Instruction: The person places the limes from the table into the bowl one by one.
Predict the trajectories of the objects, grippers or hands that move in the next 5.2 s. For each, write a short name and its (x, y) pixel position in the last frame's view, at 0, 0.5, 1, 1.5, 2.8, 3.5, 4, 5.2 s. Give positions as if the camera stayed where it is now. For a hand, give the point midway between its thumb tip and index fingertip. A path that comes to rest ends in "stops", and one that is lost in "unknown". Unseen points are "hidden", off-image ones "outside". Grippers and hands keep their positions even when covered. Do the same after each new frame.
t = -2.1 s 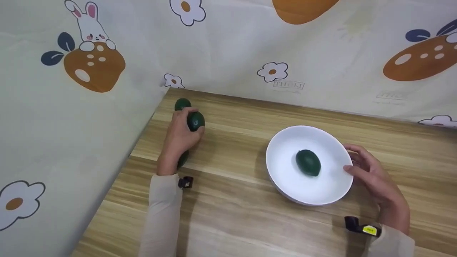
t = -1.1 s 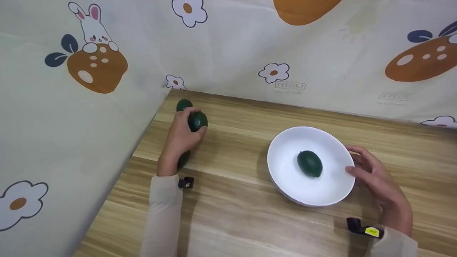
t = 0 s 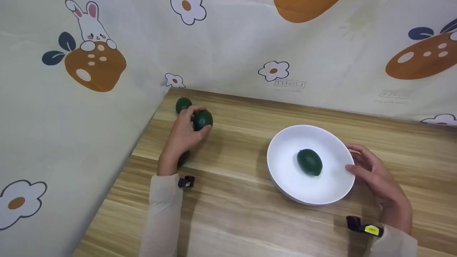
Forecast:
dark green lime: (202, 120) (205, 120) (206, 120) (207, 119) (211, 119) (216, 121) (220, 122) (228, 124)
left hand: (205, 120) (207, 120) (208, 120) (209, 120) (213, 120) (219, 121) (222, 122) (231, 124)

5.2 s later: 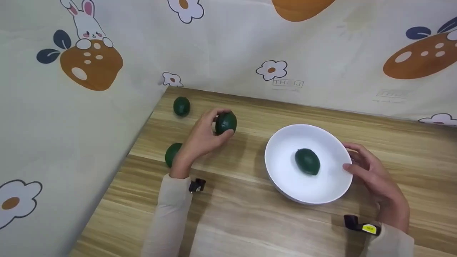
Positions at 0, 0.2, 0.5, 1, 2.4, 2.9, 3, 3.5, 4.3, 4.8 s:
dark green lime: (226, 124) (227, 123) (227, 122) (229, 122) (236, 125) (238, 126) (238, 126) (241, 126) (247, 123) (249, 123)
left hand: (228, 123) (229, 123) (229, 123) (232, 122) (239, 124) (241, 125) (241, 125) (243, 126) (248, 123) (251, 123)

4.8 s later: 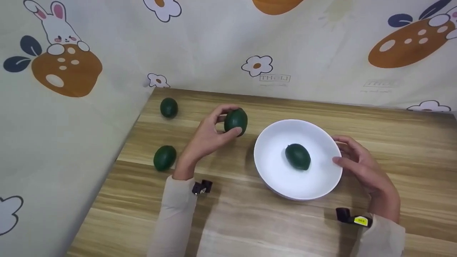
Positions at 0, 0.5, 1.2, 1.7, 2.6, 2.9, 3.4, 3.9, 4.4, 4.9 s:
dark green lime: (236, 122) (238, 122) (241, 124) (244, 126) (254, 131) (256, 132) (261, 134) (264, 137) (270, 141) (272, 143)
left hand: (237, 122) (241, 123) (247, 125) (252, 126) (262, 132) (264, 133) (269, 136) (271, 139) (277, 144) (280, 147)

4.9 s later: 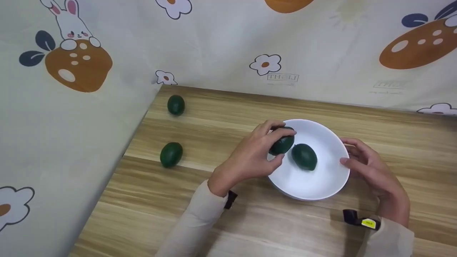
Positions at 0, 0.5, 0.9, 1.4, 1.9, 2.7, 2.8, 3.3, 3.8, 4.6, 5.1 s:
dark green lime: (281, 141) (291, 174) stops
dark green lime: (171, 154) (171, 154) (171, 154) (171, 154) (171, 154) (172, 153) (172, 153) (172, 152) (172, 153) (173, 150) (180, 144)
left hand: (287, 146) (285, 144) (278, 143) (260, 136) (228, 134) (192, 144) (189, 144) (181, 150) (177, 152) (176, 152) (181, 145)

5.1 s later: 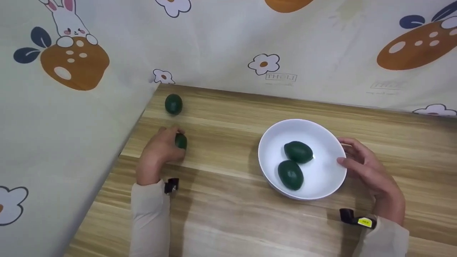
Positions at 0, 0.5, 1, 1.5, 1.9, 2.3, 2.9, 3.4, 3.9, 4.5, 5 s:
dark green lime: (179, 143) (194, 134) (194, 132) (196, 130) (199, 129) (206, 128) (209, 126) (212, 125) (216, 125) (219, 125) (226, 126)
left hand: (179, 144) (195, 135) (196, 134) (198, 132) (202, 131) (209, 130) (213, 127) (215, 126) (220, 126) (224, 126) (231, 127)

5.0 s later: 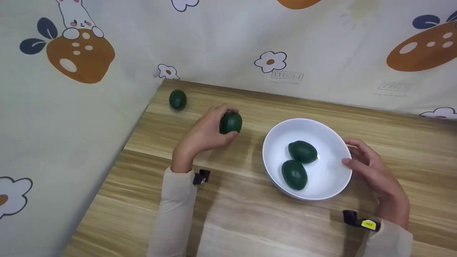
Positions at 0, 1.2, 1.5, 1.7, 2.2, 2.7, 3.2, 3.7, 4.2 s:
dark green lime: (231, 124) (239, 123) (241, 124) (242, 124) (248, 122) (252, 124) (257, 126) (267, 131) (271, 133)
left hand: (235, 125) (245, 125) (246, 125) (246, 125) (252, 124) (257, 125) (262, 127) (272, 132) (276, 135)

